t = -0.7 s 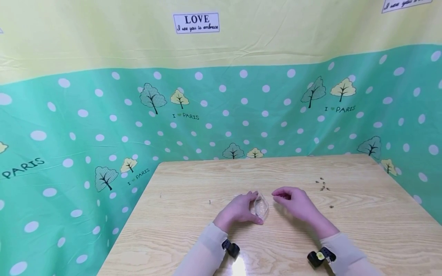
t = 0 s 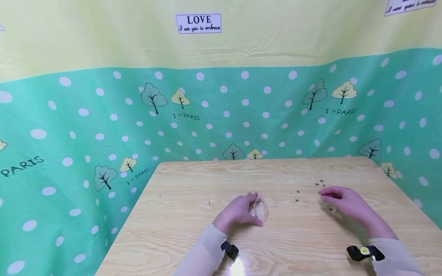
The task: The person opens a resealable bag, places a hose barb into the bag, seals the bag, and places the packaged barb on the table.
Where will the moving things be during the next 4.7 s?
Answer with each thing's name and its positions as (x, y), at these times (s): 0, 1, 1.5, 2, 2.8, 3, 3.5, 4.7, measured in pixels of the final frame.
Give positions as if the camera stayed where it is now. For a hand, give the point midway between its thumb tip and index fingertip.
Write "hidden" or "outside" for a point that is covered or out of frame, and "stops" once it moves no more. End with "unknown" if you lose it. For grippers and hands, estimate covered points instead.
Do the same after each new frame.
right hand: (320, 197) (332, 210) (331, 210) (331, 210) (333, 209) stops

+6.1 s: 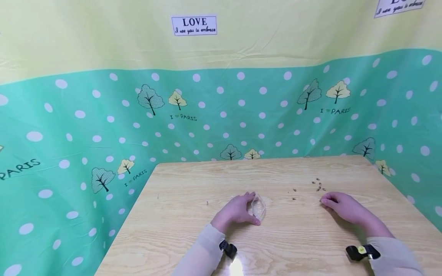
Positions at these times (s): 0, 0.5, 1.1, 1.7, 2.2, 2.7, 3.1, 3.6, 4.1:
small metal hose barb: (321, 203) (301, 205) (268, 200) (261, 202) (259, 202) (259, 202) hidden hidden hidden
right hand: (322, 202) (302, 207) (269, 202) (261, 205) (260, 204) (260, 204) (262, 202) (283, 192) (294, 196)

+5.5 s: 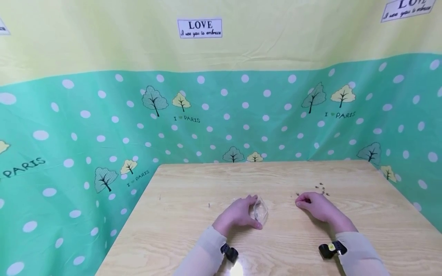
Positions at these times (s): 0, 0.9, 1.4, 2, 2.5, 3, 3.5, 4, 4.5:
small metal hose barb: (296, 203) (281, 203) (267, 204) (263, 204) (262, 205) (261, 206) hidden hidden hidden
right hand: (297, 206) (281, 205) (267, 206) (263, 207) (263, 207) (262, 209) (275, 201) (296, 194) (299, 196)

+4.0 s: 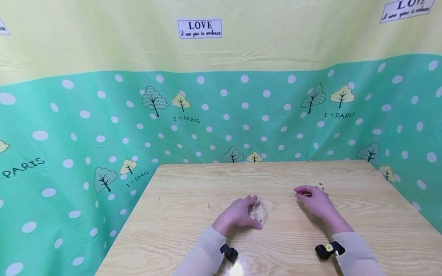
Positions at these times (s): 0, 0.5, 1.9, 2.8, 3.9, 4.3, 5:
small metal hose barb: (297, 194) (297, 194) (297, 198) (296, 200) (296, 200) (296, 200) (286, 198)
right hand: (295, 194) (298, 196) (296, 201) (297, 202) (297, 201) (296, 201) (286, 200)

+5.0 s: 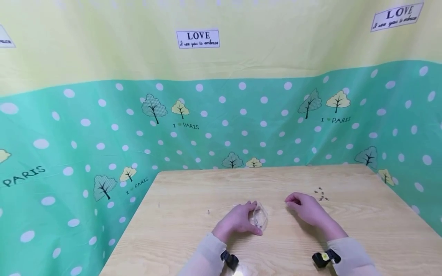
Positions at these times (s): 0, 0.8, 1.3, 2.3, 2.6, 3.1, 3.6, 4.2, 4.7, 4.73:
small metal hose barb: (285, 202) (265, 211) (264, 211) (263, 209) (263, 209) hidden hidden hidden hidden hidden
right hand: (286, 204) (265, 215) (265, 214) (264, 212) (263, 212) (264, 211) (295, 197) (331, 198) stops

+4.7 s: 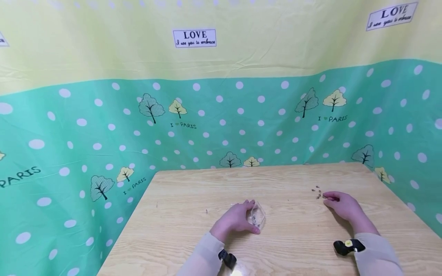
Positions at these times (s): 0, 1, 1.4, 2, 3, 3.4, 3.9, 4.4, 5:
small metal hose barb: (325, 197) (323, 199) (324, 199) (325, 198) (319, 192) (315, 192) (309, 192) (299, 194) (285, 199)
right hand: (326, 198) (325, 201) (326, 201) (327, 200) (322, 193) (317, 193) (311, 193) (301, 197) (286, 202)

